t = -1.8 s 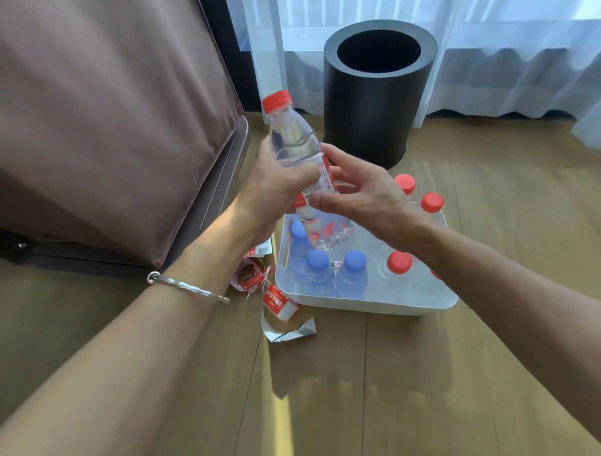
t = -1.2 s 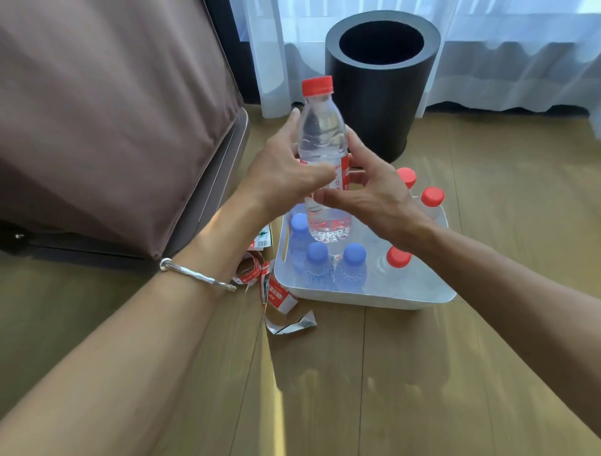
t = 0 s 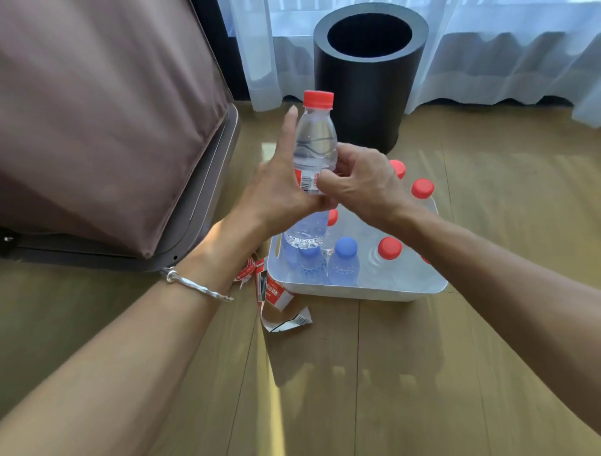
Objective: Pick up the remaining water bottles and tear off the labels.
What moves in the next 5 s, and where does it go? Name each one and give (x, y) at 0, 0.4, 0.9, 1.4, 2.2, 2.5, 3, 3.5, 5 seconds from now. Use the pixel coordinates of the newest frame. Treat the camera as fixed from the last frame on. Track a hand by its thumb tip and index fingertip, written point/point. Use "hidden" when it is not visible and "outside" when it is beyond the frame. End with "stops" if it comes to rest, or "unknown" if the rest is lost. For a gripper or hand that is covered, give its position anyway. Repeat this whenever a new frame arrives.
clear water bottle with red cap and red-white label: (313, 174) (322, 167) (315, 167) (318, 162) (321, 167) (311, 172) (313, 170) (313, 162) (315, 161)
left hand: (334, 197)/(291, 104) (350, 184)/(296, 97) (342, 187)/(297, 96) (349, 184)/(299, 94) (355, 179)/(303, 95) (343, 188)/(294, 104) (345, 184)/(296, 101) (345, 177)/(282, 94) (352, 178)/(287, 89)
right hand: (319, 175)/(308, 167) (340, 156)/(322, 146) (324, 167)/(307, 154) (331, 158)/(312, 147) (336, 155)/(318, 150) (323, 167)/(304, 159) (327, 169)/(304, 155) (322, 158)/(301, 132) (320, 162)/(301, 139)

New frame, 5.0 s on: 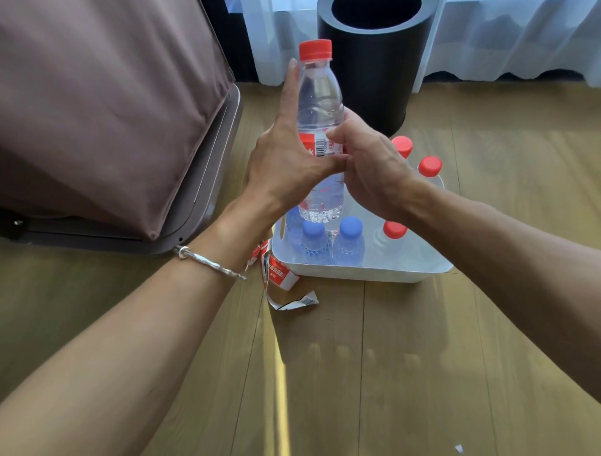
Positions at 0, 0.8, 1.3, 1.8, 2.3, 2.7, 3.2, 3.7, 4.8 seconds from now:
clear water bottle with red cap and red-white label: (319, 137) (316, 140) (325, 129) (323, 150) (317, 144) (320, 137) (320, 136) (315, 138) (324, 153)
left hand: (357, 154)/(290, 61) (346, 154)/(282, 67) (358, 143)/(293, 46) (340, 128)/(306, 100) (311, 145)/(296, 89) (312, 139)/(312, 74) (320, 135)/(307, 74) (317, 136)/(298, 79) (316, 137)/(327, 131)
right hand: (324, 138)/(304, 115) (318, 148)/(302, 119) (336, 146)/(312, 108) (331, 120)/(318, 121) (324, 111)/(313, 116) (328, 106)/(316, 112) (327, 104)/(317, 111) (324, 104)/(315, 109) (330, 104)/(322, 124)

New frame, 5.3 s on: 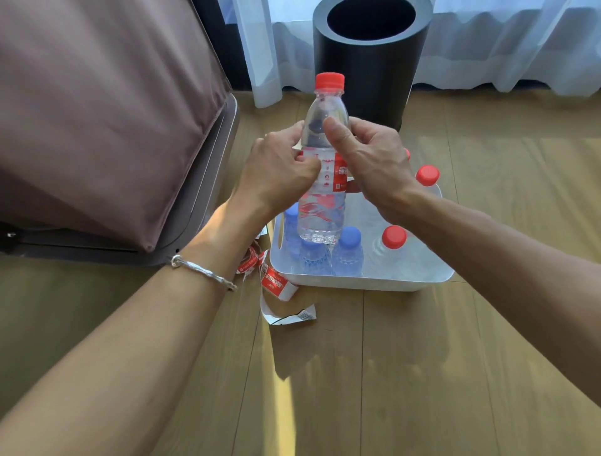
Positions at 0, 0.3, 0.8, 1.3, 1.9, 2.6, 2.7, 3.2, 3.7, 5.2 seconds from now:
clear water bottle with red cap and red-white label: (325, 164) (326, 159) (327, 161) (327, 162) (329, 163) (326, 166) (326, 165) (328, 149) (339, 162) (313, 198)
left hand: (319, 156)/(329, 128) (340, 197)/(304, 109) (344, 190)/(314, 98) (343, 189)/(310, 101) (349, 192)/(312, 103) (348, 189)/(307, 103) (348, 187)/(306, 103) (351, 170)/(305, 119) (353, 167)/(334, 142) (302, 158)/(359, 210)
right hand: (326, 121)/(322, 131) (314, 145)/(317, 132) (330, 163)/(321, 146) (328, 157)/(322, 144) (333, 156)/(324, 142) (327, 150)/(319, 139) (324, 152)/(319, 139) (332, 117)/(324, 116) (339, 124)/(316, 144) (289, 155)/(285, 180)

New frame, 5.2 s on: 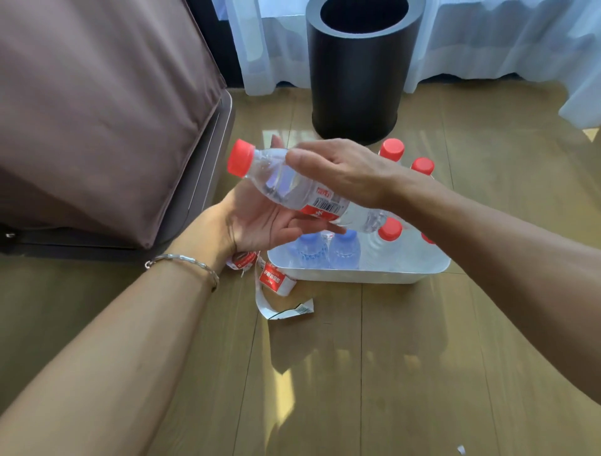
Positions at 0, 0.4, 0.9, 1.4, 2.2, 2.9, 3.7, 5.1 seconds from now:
clear water bottle with red cap and red-white label: (308, 191) (283, 159) (286, 172) (291, 172) (289, 170) (301, 162) (315, 120) (321, 97)
left hand: (297, 152)/(354, 202) (279, 149)/(307, 148) (299, 163)/(296, 142) (306, 163)/(290, 145) (319, 166)/(299, 148) (326, 142)/(332, 150) (303, 94)/(311, 113) (320, 76)/(326, 90)
right hand: (282, 148)/(280, 174) (295, 150)/(291, 130) (303, 171)/(312, 178) (312, 166)/(324, 186) (315, 165)/(321, 175) (323, 135)/(301, 109) (319, 85)/(302, 120) (312, 100)/(303, 84)

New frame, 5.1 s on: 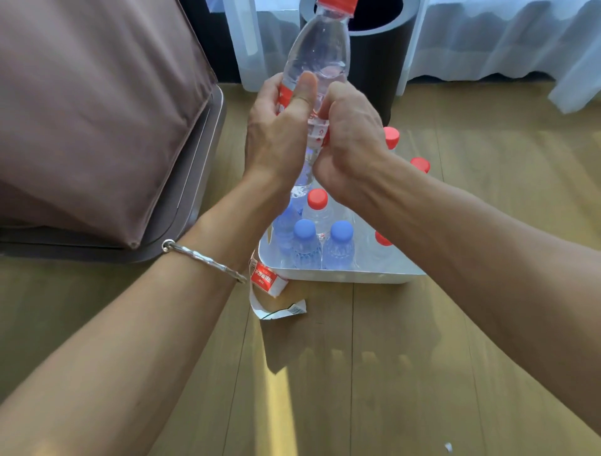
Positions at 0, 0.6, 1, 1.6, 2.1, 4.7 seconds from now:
clear water bottle with red cap and red-white label: (312, 96) (320, 109) (320, 95) (305, 118) (313, 129) hidden
left hand: (311, 75)/(318, 89) (323, 101)/(290, 68) (339, 91)/(302, 83) (303, 111)/(304, 123) (310, 121)/(316, 116) unknown
right hand: (303, 99)/(294, 82) (323, 119)/(300, 103) (334, 58)/(305, 89) (304, 84)/(303, 111) (304, 66)/(303, 100) unknown

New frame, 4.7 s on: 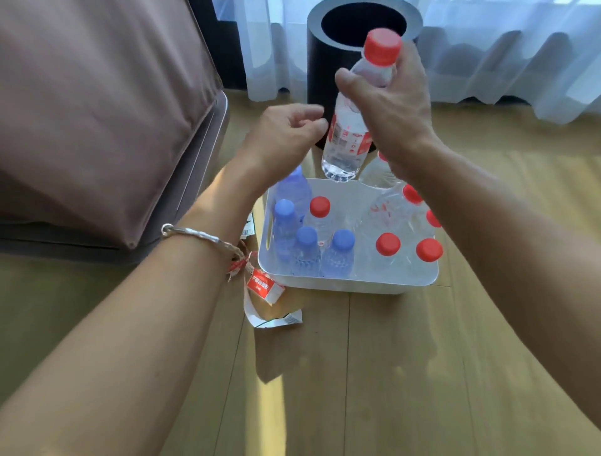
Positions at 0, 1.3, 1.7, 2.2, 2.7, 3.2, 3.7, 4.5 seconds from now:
clear water bottle with red cap and red-white label: hidden (321, 164) (326, 155) (314, 159) (315, 161) (305, 160) (318, 169) (320, 170)

